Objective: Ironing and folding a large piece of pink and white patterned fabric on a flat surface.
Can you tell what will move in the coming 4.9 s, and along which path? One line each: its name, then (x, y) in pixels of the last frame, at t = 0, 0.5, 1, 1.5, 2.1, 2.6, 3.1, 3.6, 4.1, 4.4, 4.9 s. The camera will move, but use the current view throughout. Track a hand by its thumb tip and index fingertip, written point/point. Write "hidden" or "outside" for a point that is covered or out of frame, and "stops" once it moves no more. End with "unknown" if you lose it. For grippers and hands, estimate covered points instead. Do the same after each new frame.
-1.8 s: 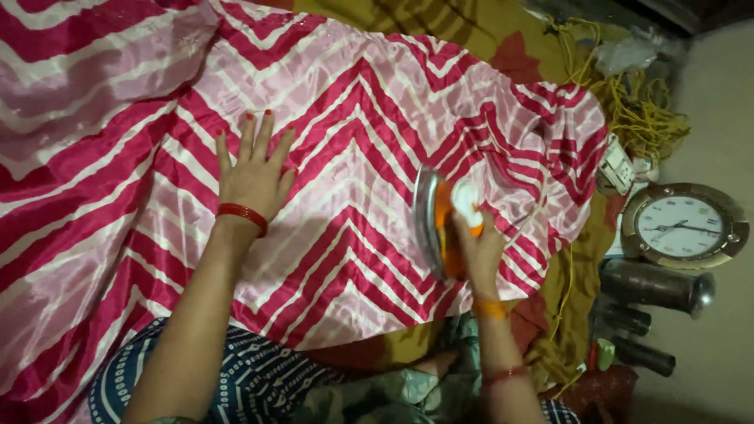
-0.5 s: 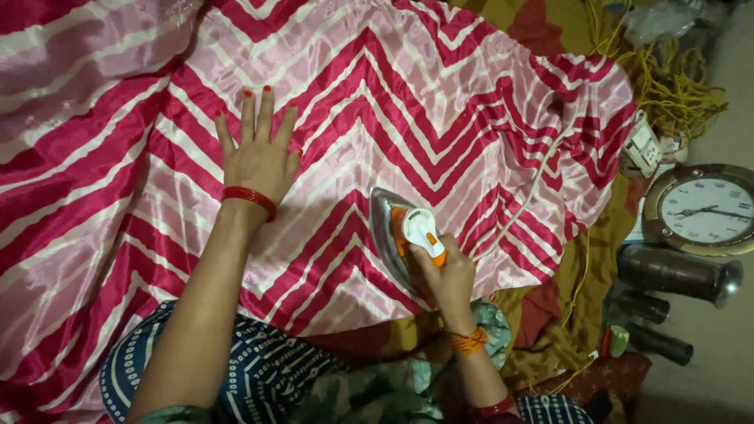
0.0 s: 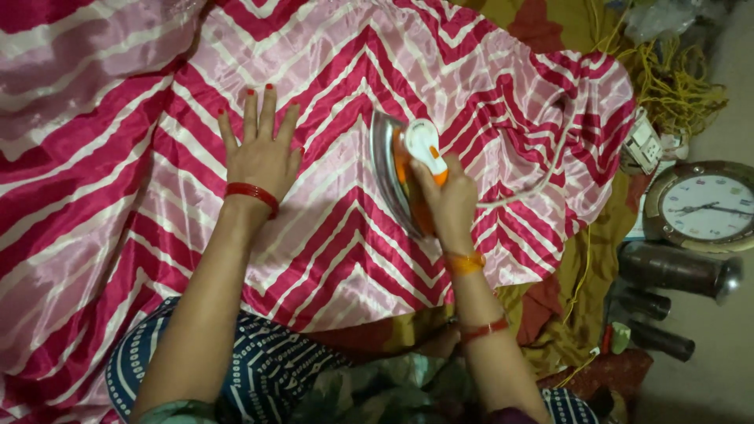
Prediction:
orange and white electric iron: (409, 172) (371, 243) (359, 190) (353, 234) (346, 178) (359, 238) (380, 251) (406, 287) (401, 283) (389, 248) (439, 248)
left hand: (295, 151)/(291, 105) (291, 150)/(286, 105) (297, 150)/(286, 104) (286, 151)/(281, 104) (264, 149)/(275, 99) (273, 159)/(253, 116) (309, 232)/(293, 197) (316, 235)/(299, 200) (314, 256)/(299, 218) (321, 267)/(293, 225) (263, 234)/(218, 219)
right hand: (413, 165)/(434, 167) (374, 247)/(395, 232) (368, 194)/(393, 182) (355, 242)/(377, 221) (350, 181)/(373, 168) (358, 242)/(379, 214) (377, 251)/(395, 225) (403, 291)/(418, 263) (400, 283)/(413, 258) (382, 244)/(396, 225) (429, 255)/(441, 220)

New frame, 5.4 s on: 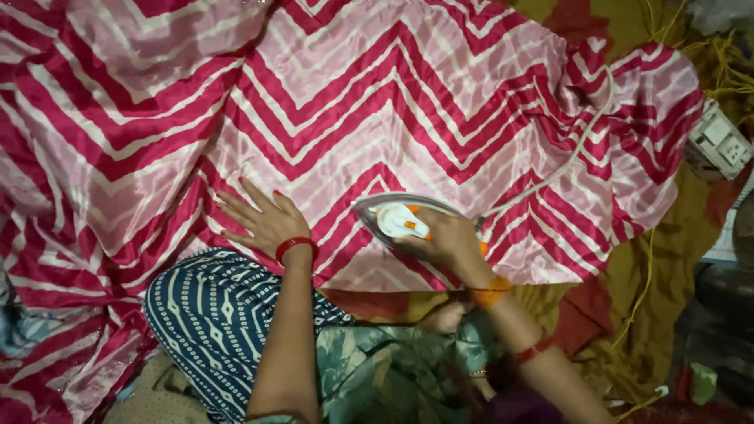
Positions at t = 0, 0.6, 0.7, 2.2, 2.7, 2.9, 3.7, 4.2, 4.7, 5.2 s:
orange and white electric iron: (408, 224) (377, 241) (375, 238) (313, 163) (309, 163) (299, 190) (291, 156) (330, 197) (342, 129) (389, 213)
left hand: (274, 193)/(236, 177) (275, 182)/(246, 154) (275, 182)/(245, 154) (283, 165)/(258, 118) (257, 152)/(251, 116) (243, 150)/(237, 106) (248, 149)/(242, 115) (286, 153)/(277, 117) (305, 153)/(287, 116) (307, 157)/(291, 120)
right hand: (398, 241)/(410, 210) (366, 254)/(378, 222) (363, 252)/(377, 219) (305, 157)/(334, 146) (299, 159)/(328, 140) (286, 192)/(313, 167) (276, 150)/(312, 137) (323, 193)/(354, 185) (336, 110)/(367, 110) (386, 202)/(412, 196)

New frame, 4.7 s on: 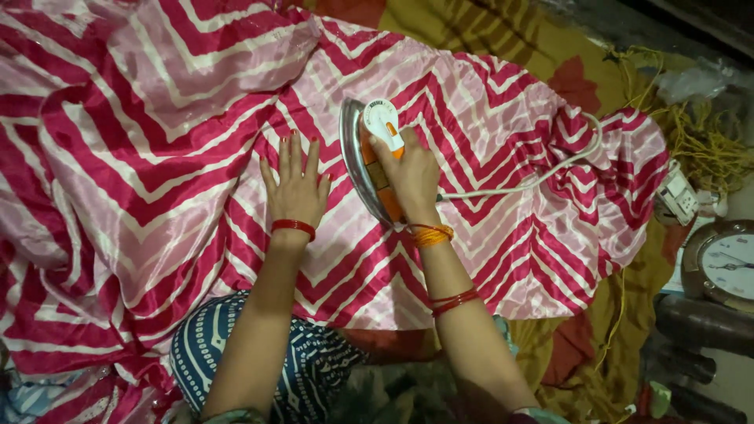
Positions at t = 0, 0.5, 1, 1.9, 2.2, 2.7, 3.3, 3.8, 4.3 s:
orange and white electric iron: (375, 159) (415, 241) (427, 168) (449, 242) (470, 200) (489, 199) (515, 240) (505, 227) (465, 253)
left hand: (328, 177)/(313, 140) (331, 181)/(317, 145) (334, 181)/(321, 144) (365, 227)/(355, 192) (367, 226)/(356, 189) (367, 226)/(356, 190) (364, 229)/(355, 193) stops
right hand: (373, 141)/(399, 142) (414, 232)/(435, 226) (432, 151)/(451, 156) (452, 233)/(469, 225) (475, 189)/(486, 189) (495, 186)/(506, 184) (526, 236)/(537, 234) (517, 223)/(532, 216) (474, 261)/(478, 240)

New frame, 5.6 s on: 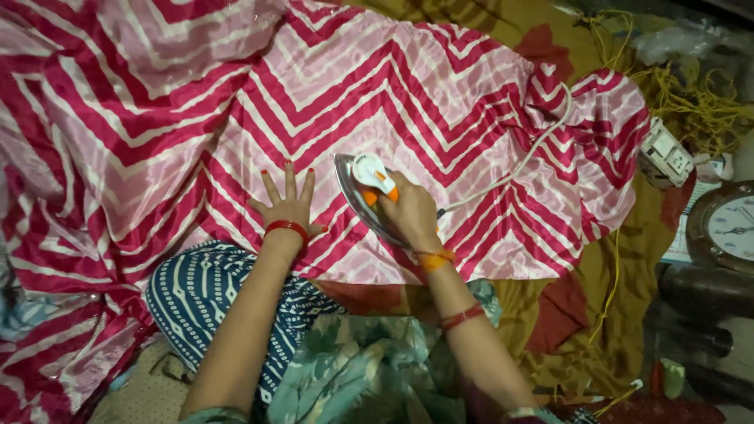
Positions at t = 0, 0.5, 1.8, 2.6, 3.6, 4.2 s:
orange and white electric iron: (372, 194) (369, 230) (352, 247) (385, 273) (380, 251) (396, 247)
left hand: (325, 232)/(312, 168) (317, 238)/(310, 171) (311, 207)/(305, 167) (295, 209)/(311, 167) (314, 228)/(313, 170) (337, 210)/(323, 180)
right hand: (380, 197)/(385, 177) (380, 235)/(383, 215) (350, 258)/(355, 248) (391, 285)/(392, 274) (380, 262)/(385, 254) (400, 251)/(409, 244)

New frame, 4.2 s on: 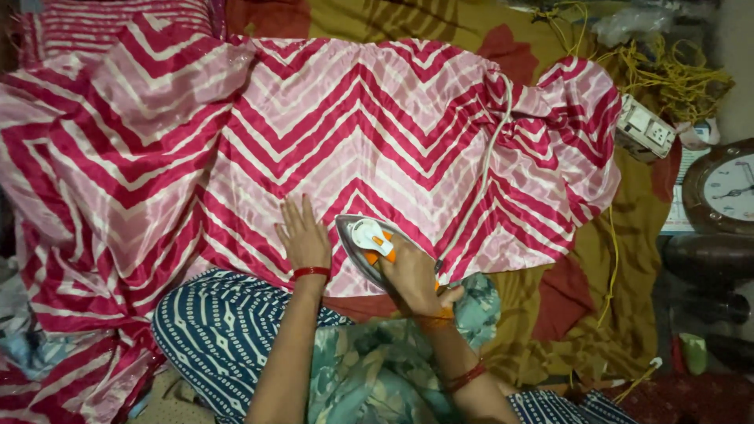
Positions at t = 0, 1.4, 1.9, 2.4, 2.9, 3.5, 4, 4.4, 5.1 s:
orange and white electric iron: (376, 249) (410, 205) (425, 205) (447, 195) (460, 197) (468, 187) (451, 218) (460, 160) (440, 204)
left hand: (320, 221)/(303, 194) (366, 223)/(356, 194) (365, 223)/(356, 194) (363, 224)/(356, 194) (423, 219)/(424, 188) (354, 154)/(348, 125) (424, 162)/(434, 143) (404, 131)/(399, 102) (392, 219)/(389, 189)
right hand: (379, 252)/(389, 244) (413, 198)/(426, 192) (430, 194)/(442, 192) (455, 185)/(469, 187) (468, 185)/(480, 188) (477, 176)/(486, 185) (455, 226)/(457, 212) (465, 148)/(478, 150) (447, 193)/(458, 197)

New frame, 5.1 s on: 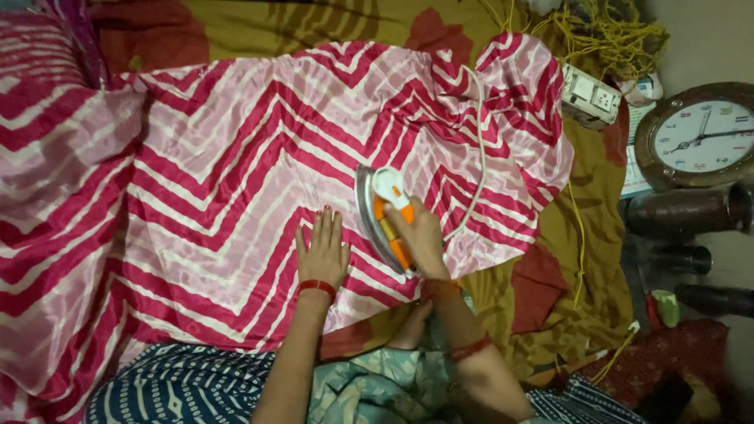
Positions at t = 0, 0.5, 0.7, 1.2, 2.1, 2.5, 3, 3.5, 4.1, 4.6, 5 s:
orange and white electric iron: (385, 217) (383, 188) (384, 181) (359, 249) (325, 225) (319, 243) (310, 196) (325, 268) (304, 198) (312, 253) (319, 203)
left hand: (342, 242)/(331, 211) (302, 228)/(288, 198) (292, 238)/(274, 208) (273, 253)/(251, 225) stops
right hand: (388, 205)/(403, 203) (384, 173)/(401, 173) (384, 163)/(404, 158) (361, 245)/(375, 224) (320, 219)/(338, 195) (320, 241)/(338, 225) (303, 184)/(328, 173) (324, 265)/(344, 250) (295, 187)/(321, 174) (309, 248)/(331, 233) (314, 191)/(339, 181)

